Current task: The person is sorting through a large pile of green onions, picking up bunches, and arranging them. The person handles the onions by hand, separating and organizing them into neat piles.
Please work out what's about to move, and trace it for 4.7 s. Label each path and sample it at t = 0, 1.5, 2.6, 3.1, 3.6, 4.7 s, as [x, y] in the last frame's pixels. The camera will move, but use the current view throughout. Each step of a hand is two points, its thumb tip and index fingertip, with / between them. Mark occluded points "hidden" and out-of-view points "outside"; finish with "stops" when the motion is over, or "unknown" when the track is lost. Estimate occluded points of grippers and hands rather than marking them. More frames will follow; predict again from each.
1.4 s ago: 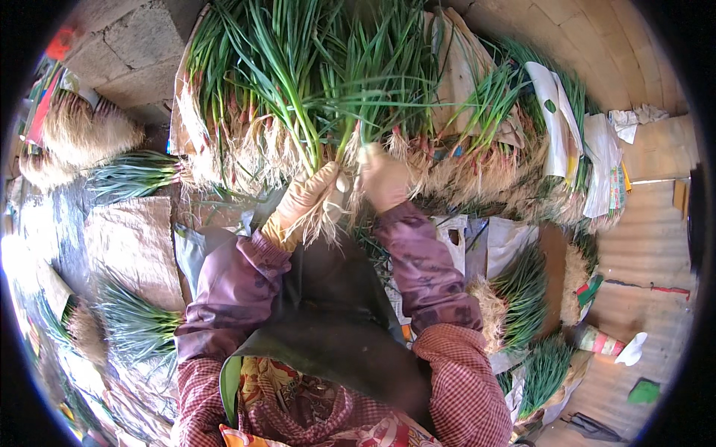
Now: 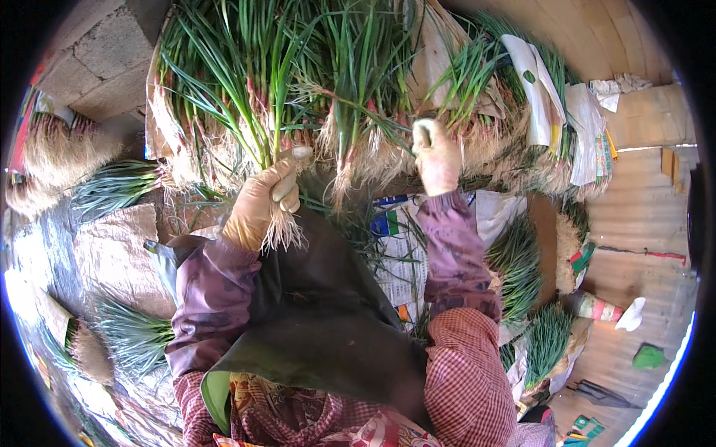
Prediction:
bunch of green onions: [257, 112] [279, 125] [277, 126] [270, 126] [251, 118] [268, 76]
bunch of green onions with roots: hidden hidden hidden [329, 108] [354, 86] [354, 108]
left hand: [286, 158]/[308, 153] [317, 169]/[326, 179] [311, 175]/[329, 188] [311, 170]/[337, 173] [308, 163]/[319, 170] [346, 188]/[351, 183]
right hand: [409, 131]/[413, 126] [329, 152]/[326, 160] [365, 174]/[370, 173] [319, 136]/[314, 136] [335, 133]/[353, 121] [359, 151]/[372, 157]

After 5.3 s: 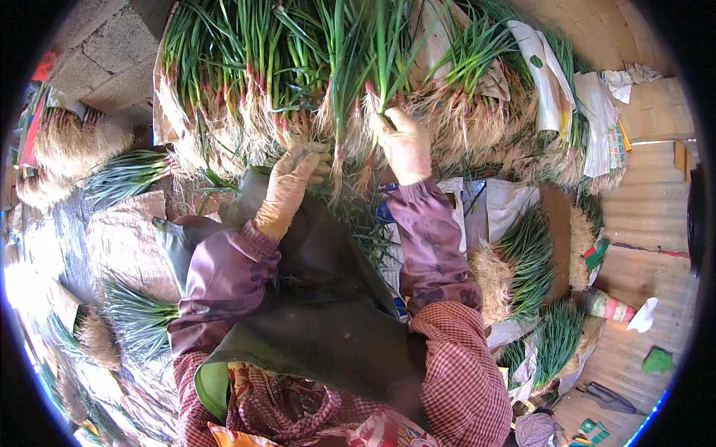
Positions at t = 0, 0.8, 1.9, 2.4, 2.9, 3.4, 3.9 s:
bunch of green onions with roots: [340, 95] [302, 114] [284, 101] [250, 106] [267, 110] [259, 116] [269, 117]
left hand: [317, 156]/[325, 149] [312, 164]/[323, 169] [282, 157]/[300, 174] [299, 153]/[315, 152] [309, 155]/[319, 163] [285, 161]/[297, 177] [292, 165]/[301, 188]
right hand: [364, 122]/[368, 124] [316, 153]/[323, 156] [351, 154]/[350, 155] [340, 66]/[348, 72] [314, 123]/[315, 125] [352, 116]/[348, 119] [333, 179]/[337, 176]

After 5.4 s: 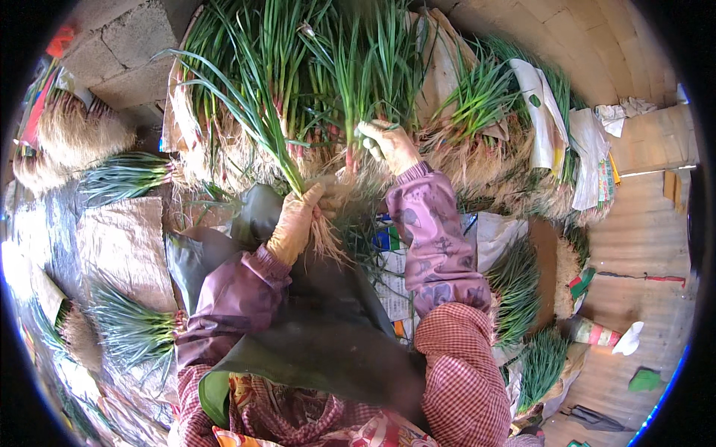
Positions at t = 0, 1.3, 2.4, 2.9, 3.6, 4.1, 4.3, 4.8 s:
left hand: [321, 184]/[331, 180] [308, 184]/[318, 194] [311, 178]/[323, 186] [312, 178]/[323, 190] [323, 186]/[339, 187] [319, 183]/[328, 190] [310, 185]/[321, 193] [304, 189]/[321, 200]
right hand: [362, 124]/[357, 130] [326, 158]/[331, 161] [330, 162]/[331, 167] [326, 158]/[323, 163] [356, 99]/[370, 103] [324, 160]/[326, 157] [323, 160]/[321, 164] [334, 178]/[323, 174]

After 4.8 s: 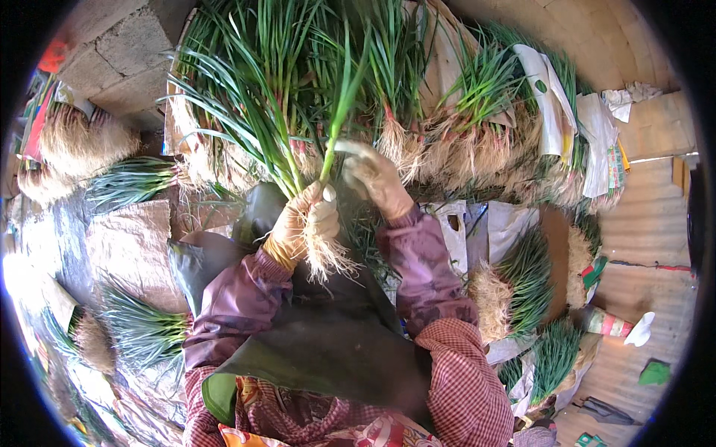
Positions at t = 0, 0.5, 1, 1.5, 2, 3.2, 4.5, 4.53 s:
bunch of green onions with roots: [277, 151] [277, 154] [287, 151] [284, 151] [295, 146] [199, 138] [266, 147] [267, 146]
left hand: [311, 183]/[328, 193] [322, 182]/[337, 181] [329, 173]/[343, 175] [317, 181]/[325, 189] [310, 183]/[319, 188] [235, 164]/[253, 125] [312, 175]/[325, 179] [312, 176]/[325, 181]
right hand: [342, 171]/[330, 168] [370, 178]/[382, 172] [353, 193]/[359, 190] [340, 162]/[341, 164] [340, 159]/[323, 170] [378, 83]/[379, 82] [327, 162]/[326, 158] [328, 162]/[330, 157]

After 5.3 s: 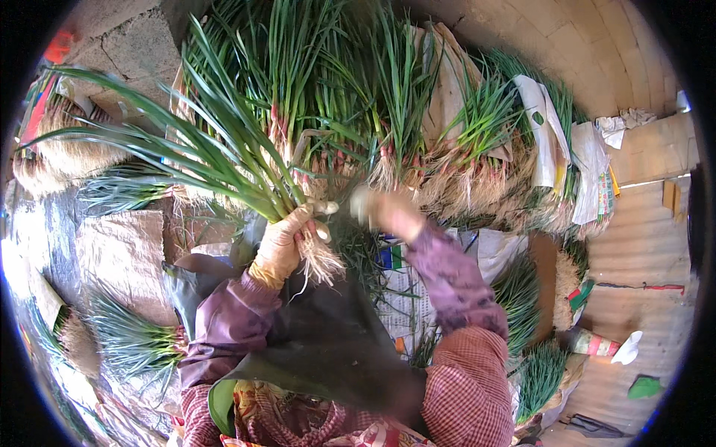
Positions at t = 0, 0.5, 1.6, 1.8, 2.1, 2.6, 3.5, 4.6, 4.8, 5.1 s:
bunch of green onions with roots: [248, 179] [252, 173] [266, 193] [265, 191] [270, 187] [273, 186] [289, 185] [300, 181] stops
left hand: [306, 207]/[319, 208] [307, 206]/[322, 209] [310, 222]/[322, 229] [308, 223]/[324, 229] [312, 221]/[326, 227] [319, 229]/[328, 233] [344, 228]/[353, 216] [325, 224]/[333, 231] [331, 228]/[340, 235] [327, 220]/[334, 226]
right hand: [357, 208]/[359, 209] [433, 11]/[424, 15] [345, 176]/[355, 175] [363, 229]/[368, 222] [331, 239]/[327, 232] [353, 184]/[340, 185] [409, 225]/[412, 222] [369, 223]/[361, 222] [350, 211]/[340, 199] [344, 193]/[341, 194]

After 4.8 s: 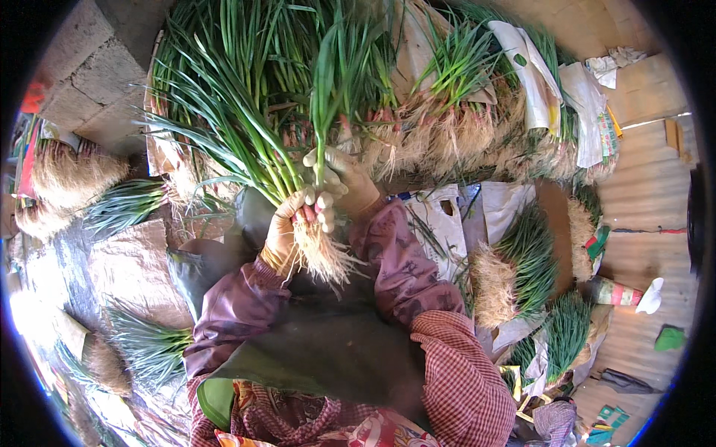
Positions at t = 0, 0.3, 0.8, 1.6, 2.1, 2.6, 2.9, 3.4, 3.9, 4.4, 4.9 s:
bunch of green onions with roots: [266, 154] [268, 157] [231, 156] [263, 157] [256, 159] [252, 157] [251, 156] [265, 159] [264, 156] [258, 159] [275, 173]
left hand: [297, 193]/[308, 198] [295, 187]/[304, 192] [260, 184]/[280, 167] [307, 184]/[319, 186] [288, 189]/[297, 194] [282, 189]/[290, 198] [284, 187]/[303, 175] [312, 187]/[319, 185] [296, 185]/[312, 179] [278, 192]/[292, 191] [297, 206]/[315, 198]
right hand: [315, 173]/[304, 164] [313, 160]/[311, 162] [335, 196]/[341, 193] [319, 153]/[316, 151] [323, 150]/[311, 155] [350, 145]/[351, 155] [353, 184]/[355, 176] [323, 146]/[333, 152] [314, 145]/[305, 159] [341, 226]/[345, 227] [352, 208]/[360, 208]

